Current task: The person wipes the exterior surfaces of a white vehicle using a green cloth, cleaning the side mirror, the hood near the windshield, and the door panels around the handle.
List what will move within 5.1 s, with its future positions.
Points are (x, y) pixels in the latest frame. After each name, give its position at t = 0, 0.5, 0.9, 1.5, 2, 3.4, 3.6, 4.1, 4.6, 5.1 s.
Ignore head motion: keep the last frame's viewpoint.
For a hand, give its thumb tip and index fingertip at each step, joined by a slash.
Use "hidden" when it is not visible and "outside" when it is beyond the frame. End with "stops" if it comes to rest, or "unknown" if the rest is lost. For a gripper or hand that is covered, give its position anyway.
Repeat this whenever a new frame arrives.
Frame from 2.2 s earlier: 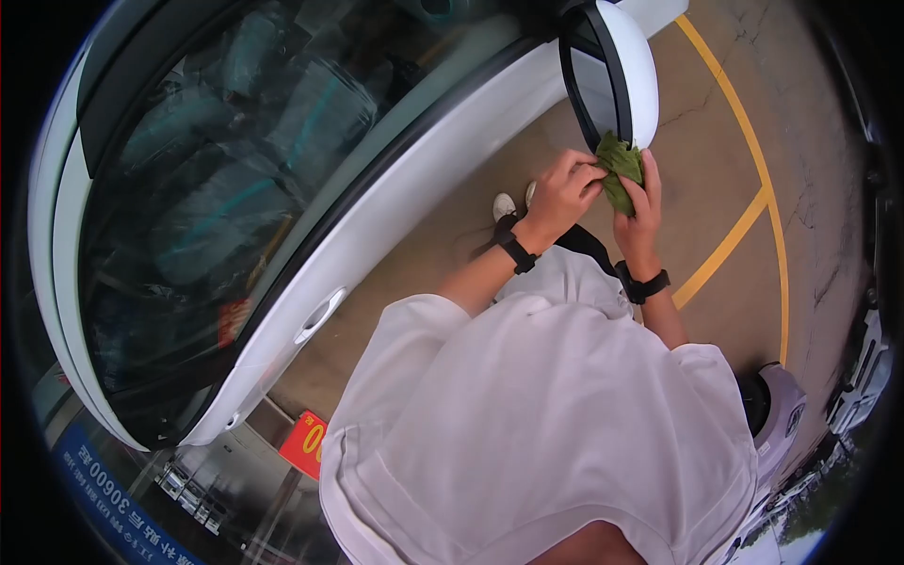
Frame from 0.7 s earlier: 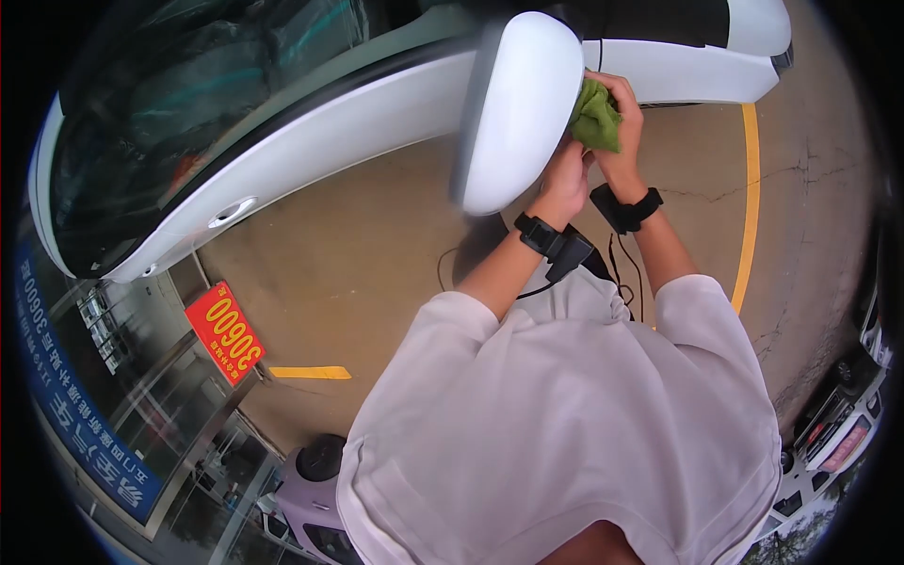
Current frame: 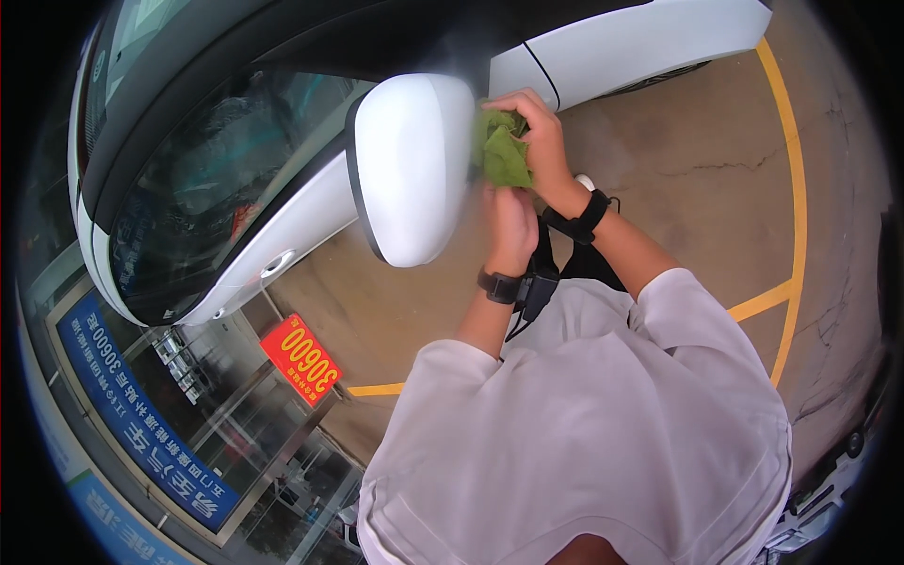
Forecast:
green cloth: (503, 147) (484, 61) (487, 74) (540, 95) (524, 13) outside outside outside (694, 13) (635, 30)
left hand: (519, 172)/(526, 166) (500, 77)/(511, 68) (508, 85)/(520, 71) (525, 99)/(527, 99) (537, 17)/(512, 18) outside outside outside (696, 20)/(687, 9) (636, 37)/(623, 25)
right hand: (495, 130)/(490, 106) (491, 51)/(486, 33) (474, 55)/(458, 40) (556, 108)/(554, 83) (548, 26)/(546, 4) outside outside outside (707, 26)/(704, 12) (659, 36)/(649, 23)

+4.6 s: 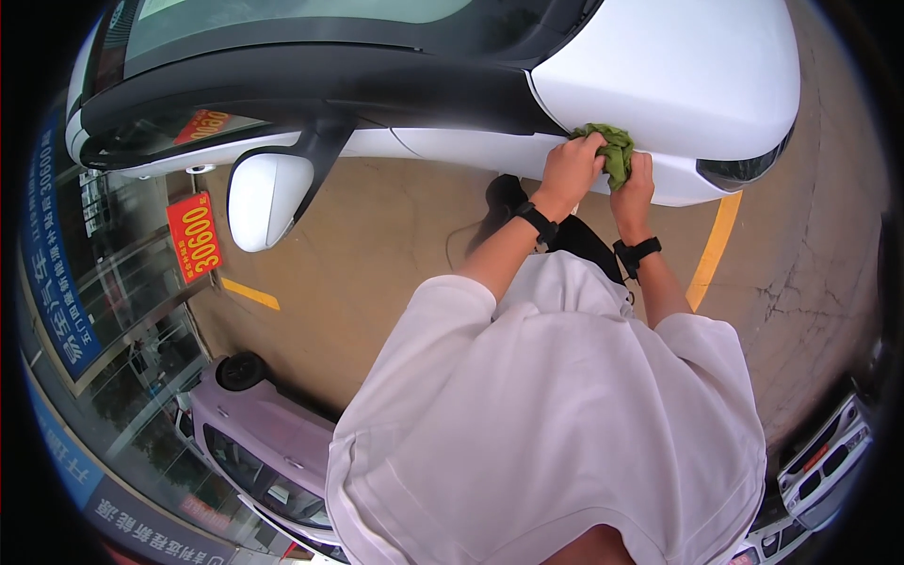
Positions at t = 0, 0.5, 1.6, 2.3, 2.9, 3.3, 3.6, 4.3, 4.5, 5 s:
green cloth: (610, 150) (529, 137) (402, 42) (427, 139) (459, 139) (493, 121) (523, 138) (649, 145) (617, 131) (667, 134)
left hand: (603, 157)/(600, 143) (521, 145)/(516, 130) (395, 53)/(379, 44) (417, 151)/(417, 138) (443, 215)/(448, 202) (483, 146)/(466, 107) (515, 152)/(507, 125) (639, 156)/(640, 135) (604, 143)/(602, 119) (653, 150)/(651, 125)
right hand: (619, 165)/(625, 154) (554, 152)/(549, 137) (434, 61)/(421, 34) (453, 139)/(428, 122) (496, 139)/(463, 120) (521, 129)/(509, 103) (549, 153)/(539, 123) (646, 161)/(659, 134) (624, 152)/(629, 115) (665, 151)/(676, 120)

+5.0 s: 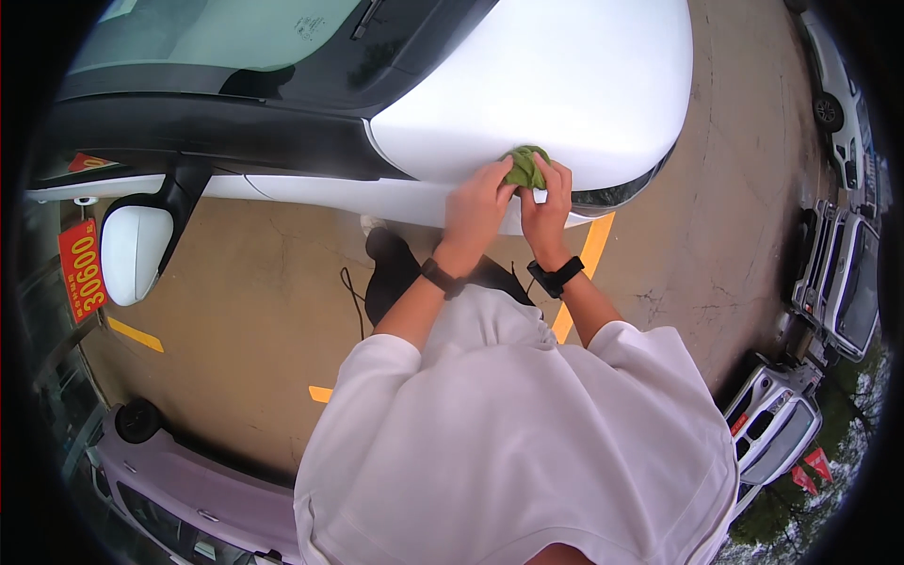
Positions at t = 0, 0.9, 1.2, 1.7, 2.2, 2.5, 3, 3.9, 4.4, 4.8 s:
green cloth: (527, 167) (459, 157) (506, 124) (468, 129) (543, 107) (541, 126) (592, 114) (569, 95) (548, 82) (557, 97)
left hand: (510, 184)/(508, 160) (448, 175)/(443, 153) (496, 135)/(491, 110) (456, 141)/(450, 119) (532, 129)/(525, 99) (532, 144)/(526, 116) (587, 125)/(582, 106) (581, 114)/(558, 93) (570, 101)/(534, 78) unknown
right hand: (524, 183)/(537, 152) (467, 173)/(467, 138) (513, 138)/(518, 105) (477, 144)/(476, 111) (550, 124)/(551, 94) (552, 144)/(546, 115) (595, 129)/(593, 102) (579, 105)/(566, 78) (564, 93)/(544, 64) (574, 106)/(557, 78)

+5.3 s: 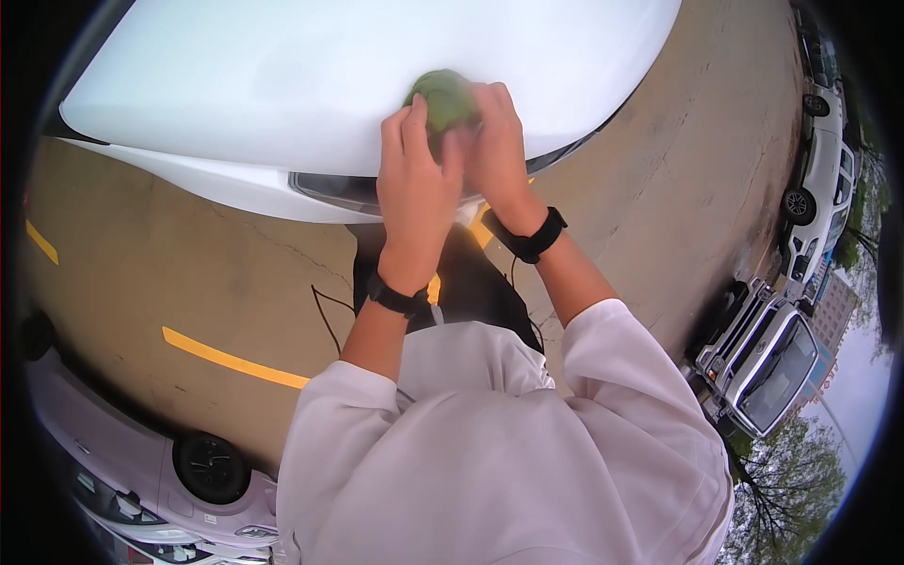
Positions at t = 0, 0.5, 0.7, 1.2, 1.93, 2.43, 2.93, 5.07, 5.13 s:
green cloth: (442, 102) (548, 195) (593, 234) (678, 288) (739, 288) (748, 294) (773, 268) (807, 225) (807, 224)
left hand: (454, 134)/(425, 97) (556, 217)/(540, 193) (592, 248)/(584, 225) (682, 291)/(683, 283) (741, 285)/(740, 292) (751, 292)/(750, 294) (773, 266)/(773, 266) unknown
right hand: (459, 118)/(450, 79) (549, 210)/(561, 191) (591, 246)/(605, 233) (674, 292)/(674, 285) (735, 292)/(737, 290) (745, 294)/(744, 298) (772, 271)/(773, 270) (806, 227)/(807, 227) (807, 225)/(808, 226)

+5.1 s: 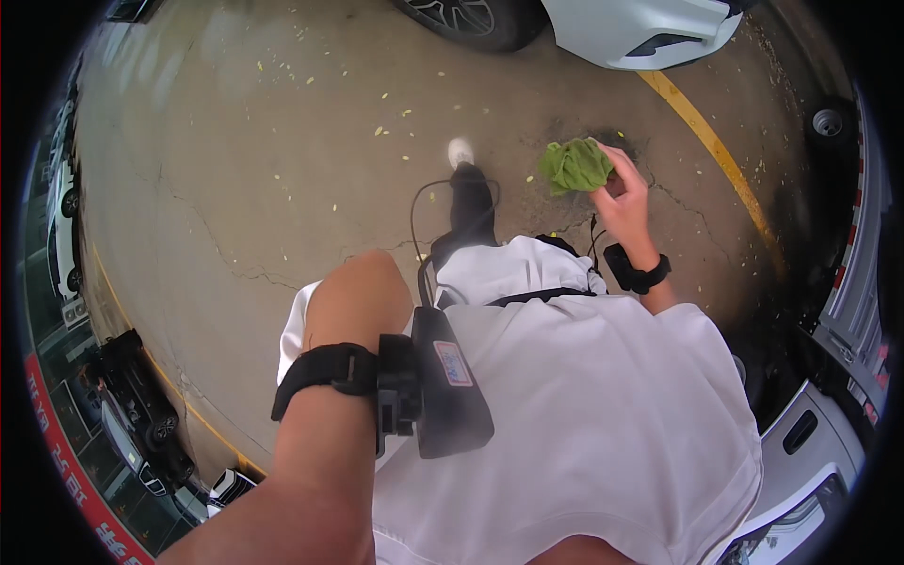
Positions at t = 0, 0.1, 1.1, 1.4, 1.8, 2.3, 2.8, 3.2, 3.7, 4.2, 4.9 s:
green cloth: (575, 165) (563, 126) outside outside outside outside outside outside outside outside outside
right hand: (590, 184)/(595, 149) (578, 136)/(583, 102) outside outside unknown

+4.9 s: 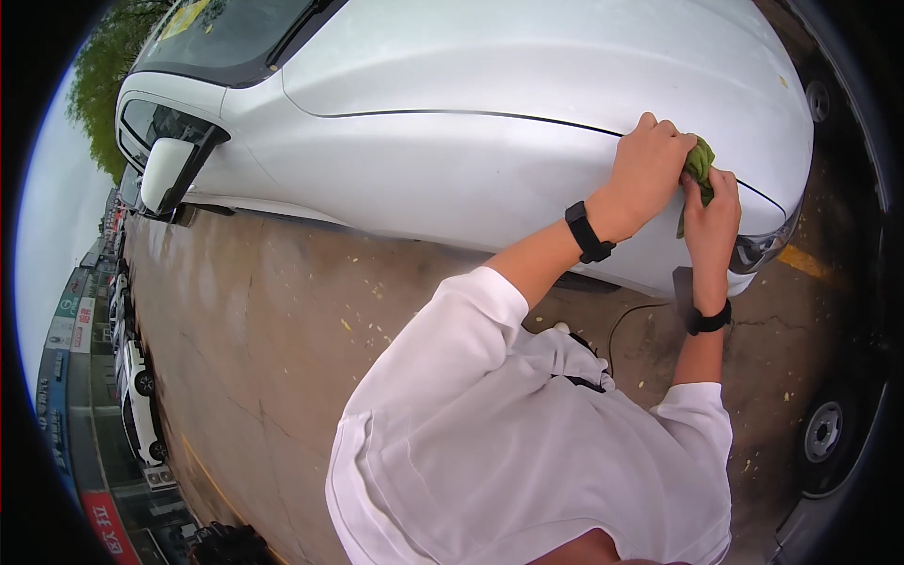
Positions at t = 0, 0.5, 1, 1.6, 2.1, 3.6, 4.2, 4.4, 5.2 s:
green cloth: (698, 167) (527, 102) (452, 196) (525, 205) (346, 176) (508, 171) (371, 170) (394, 153) (661, 273)
left hand: (670, 156)/(689, 141) (503, 115)/(513, 85) (435, 202)/(436, 177) (498, 210)/(508, 185) (347, 189)/(337, 170) (477, 168)/(482, 142) (365, 182)/(358, 160) (384, 167)/(378, 142) (643, 270)/(662, 256)
right hand: (690, 173)/(697, 166) (533, 117)/(540, 106) (472, 210)/(461, 187) (531, 213)/(538, 201) (363, 187)/(350, 168) (519, 177)/(525, 164) (393, 183)/(376, 159) (414, 170)/(398, 144) (650, 275)/(658, 274)

